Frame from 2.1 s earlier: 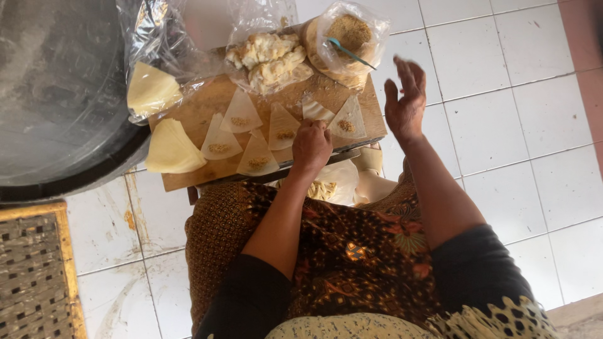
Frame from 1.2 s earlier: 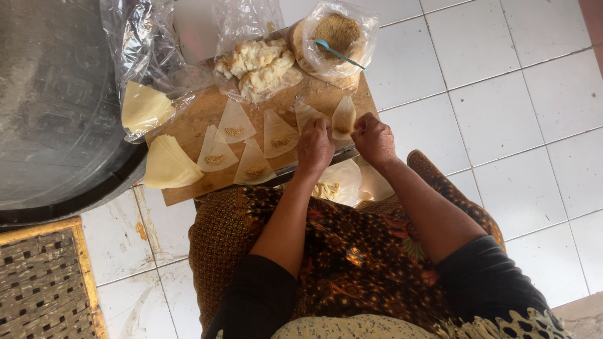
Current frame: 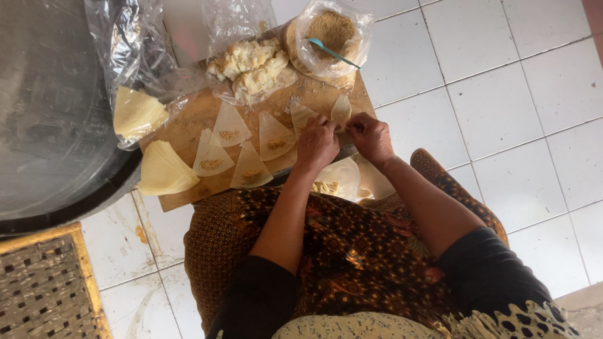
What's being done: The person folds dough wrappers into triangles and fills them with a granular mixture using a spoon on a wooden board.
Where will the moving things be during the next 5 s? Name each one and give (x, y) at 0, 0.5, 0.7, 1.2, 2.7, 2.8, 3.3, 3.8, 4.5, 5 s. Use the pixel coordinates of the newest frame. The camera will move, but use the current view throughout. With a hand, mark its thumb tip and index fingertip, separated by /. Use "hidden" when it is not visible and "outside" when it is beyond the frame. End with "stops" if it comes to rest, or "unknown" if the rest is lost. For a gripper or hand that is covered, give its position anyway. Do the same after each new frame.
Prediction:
thin dough wrapper with filling: (341, 117) (343, 111) (341, 114) (342, 118) (343, 113) (344, 107) (349, 102) (302, 173) hidden hidden
thin dough wrapper with filling: (301, 117) (301, 117) (301, 117) (301, 117) (301, 117) (301, 117) (301, 117) (301, 117) (308, 127) (301, 126)
left hand: (332, 135)/(335, 127) (329, 127)/(333, 124) (327, 130)/(331, 126) (328, 126)/(329, 123) (329, 126)/(337, 101) (327, 126)/(336, 98) (305, 125)/(306, 108) (298, 176)/(300, 172) (302, 147)/(294, 147) (299, 142)/(291, 143)
right hand: (348, 128)/(349, 124) (346, 129)/(346, 125) (345, 137)/(344, 128) (344, 124)/(350, 124) (339, 123)/(351, 95) (345, 120)/(354, 90) (341, 105)/(350, 100) (306, 184)/(307, 182) (326, 122)/(333, 118) (325, 121)/(325, 121)

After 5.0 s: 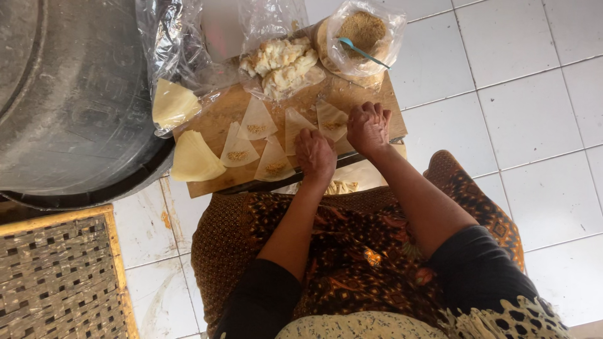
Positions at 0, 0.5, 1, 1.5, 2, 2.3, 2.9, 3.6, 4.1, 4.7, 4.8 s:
thin dough wrapper with filling: (332, 121) (330, 121) (332, 123) (331, 120) (330, 119) (328, 117) (328, 118) (323, 116) (321, 111) (317, 105) (316, 104)
left hand: (326, 138)/(318, 139) (326, 142)/(320, 140) (329, 133)/(324, 124) (329, 142)/(332, 129) (337, 134)/(331, 132) (331, 134)/(329, 128) (328, 138)/(325, 137) (320, 135)/(321, 127) (325, 141)/(322, 123) (315, 132)/(315, 110) (312, 133)/(313, 107)
right hand: (354, 119)/(354, 119) (348, 123)/(344, 118) (348, 120)/(342, 117) (342, 134)/(337, 132) (340, 126)/(341, 121) (342, 127)/(339, 126) (339, 131)/(339, 129) (333, 127)/(335, 126) (328, 154)/(328, 115) (323, 124)/(323, 101) (328, 120)/(324, 95)

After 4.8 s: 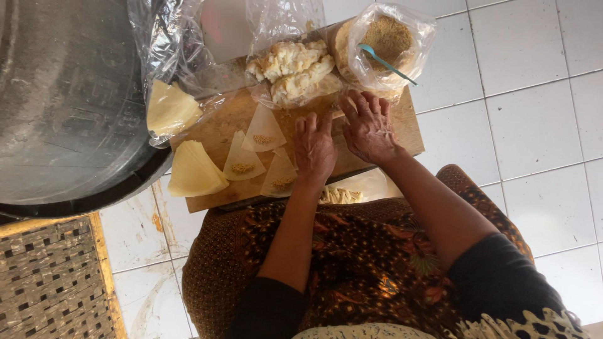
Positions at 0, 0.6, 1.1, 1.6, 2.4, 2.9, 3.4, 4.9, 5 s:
thin dough wrapper with filling: (337, 113) (337, 114) (345, 195) hidden hidden hidden hidden hidden hidden
left hand: (324, 138)/(328, 111) (292, 129)/(291, 120) (292, 159)/(285, 156) (302, 155)/(292, 153) (317, 147)/(304, 136) (311, 147)/(303, 135) (300, 151)/(307, 140) (306, 151)/(302, 149) (303, 148)/(303, 143)
right hand: (342, 125)/(341, 98) (338, 123)/(343, 118) (341, 196)/(349, 188) (333, 147)/(336, 141) (326, 145)/(328, 140) (328, 148)/(323, 146) (330, 155)/(316, 149) (321, 146)/(323, 143) (319, 142)/(322, 141)

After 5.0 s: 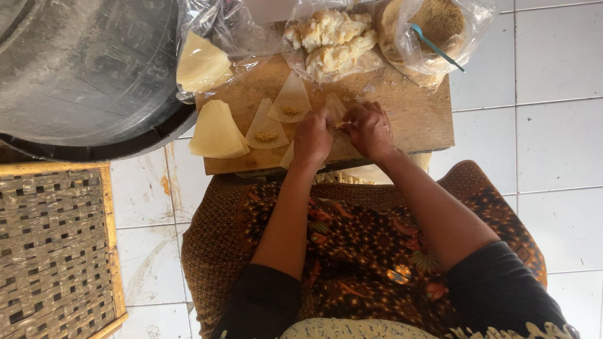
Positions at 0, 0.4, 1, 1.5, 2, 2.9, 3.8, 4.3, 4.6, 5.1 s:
thin dough wrapper with filling: (286, 158) (286, 158) (286, 158) (286, 158) (286, 158) (286, 158) (305, 159) (302, 158) stops
left hand: (326, 129)/(327, 124) (328, 131)/(329, 126) (333, 137)/(332, 108) (326, 125)/(326, 98) (324, 112)/(325, 106) (290, 156)/(283, 159) (298, 145)/(292, 143) stops
right hand: (343, 126)/(346, 124) (346, 125)/(344, 126) (339, 152)/(339, 109) (336, 125)/(337, 102) (336, 115)/(342, 94) (359, 163)/(364, 161) (327, 159)/(336, 152) (328, 154)/(330, 151) stops

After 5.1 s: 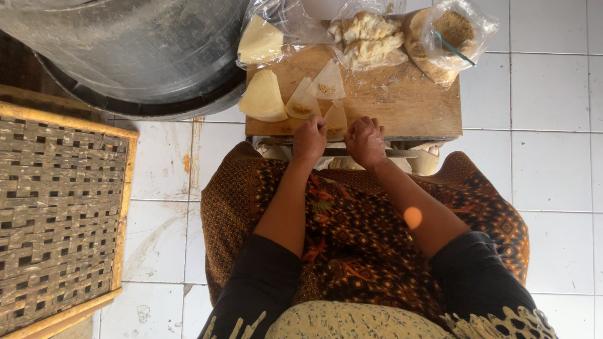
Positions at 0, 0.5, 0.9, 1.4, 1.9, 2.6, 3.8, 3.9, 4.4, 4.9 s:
thin dough wrapper with filling: (335, 121) (333, 119) (333, 117) (334, 114) (331, 111) (332, 110) (332, 103) (332, 104) (335, 110) (352, 140)
left hand: (326, 126)/(323, 122) (324, 127)/(322, 117) (324, 129)/(323, 117) (327, 133)/(330, 127) (319, 130)/(323, 126) (324, 127)/(327, 125) (327, 128)/(325, 106) (325, 128)/(324, 108) (329, 118)/(328, 115) (343, 133)/(339, 149)
right hand: (349, 135)/(352, 133) (342, 133)/(340, 126) (341, 140)/(337, 132) (341, 128)/(343, 126) (334, 133)/(335, 125) (337, 125)/(338, 127) (334, 138)/(335, 109) (334, 133)/(335, 106) (336, 123)/(339, 107) (362, 150)/(359, 142)

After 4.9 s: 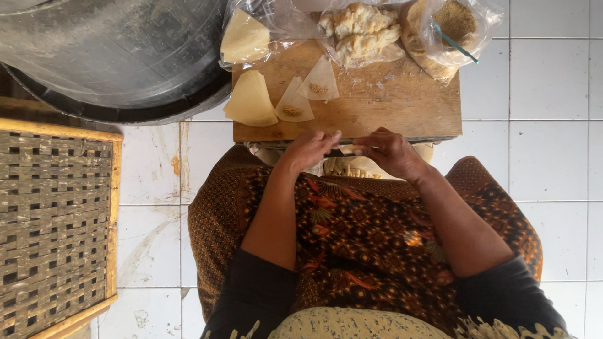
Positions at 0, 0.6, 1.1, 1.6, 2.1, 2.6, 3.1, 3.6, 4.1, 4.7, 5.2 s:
thin dough wrapper with filling: (319, 83) (323, 80) (324, 80) (323, 80) (325, 79) (324, 75) (324, 78) (324, 75) stops
left hand: (338, 134)/(334, 152) (307, 90)/(299, 84) (307, 91)/(303, 84) (313, 91)/(307, 85) (319, 91)/(314, 79) (313, 95)/(320, 81) (321, 104)/(320, 95) (315, 100)/(318, 93) (313, 93)/(317, 87) (311, 94)/(317, 83) (311, 93)/(316, 80)
right hand: (358, 154)/(355, 145) (338, 102)/(346, 95) (338, 98)/(342, 93) (334, 97)/(337, 95) (337, 91)/(337, 84) (324, 106)/(323, 95) (333, 94)/(335, 90) (325, 96)/(326, 90) (325, 94)/(328, 93) (324, 91)/(327, 85) (323, 86)/(327, 78)

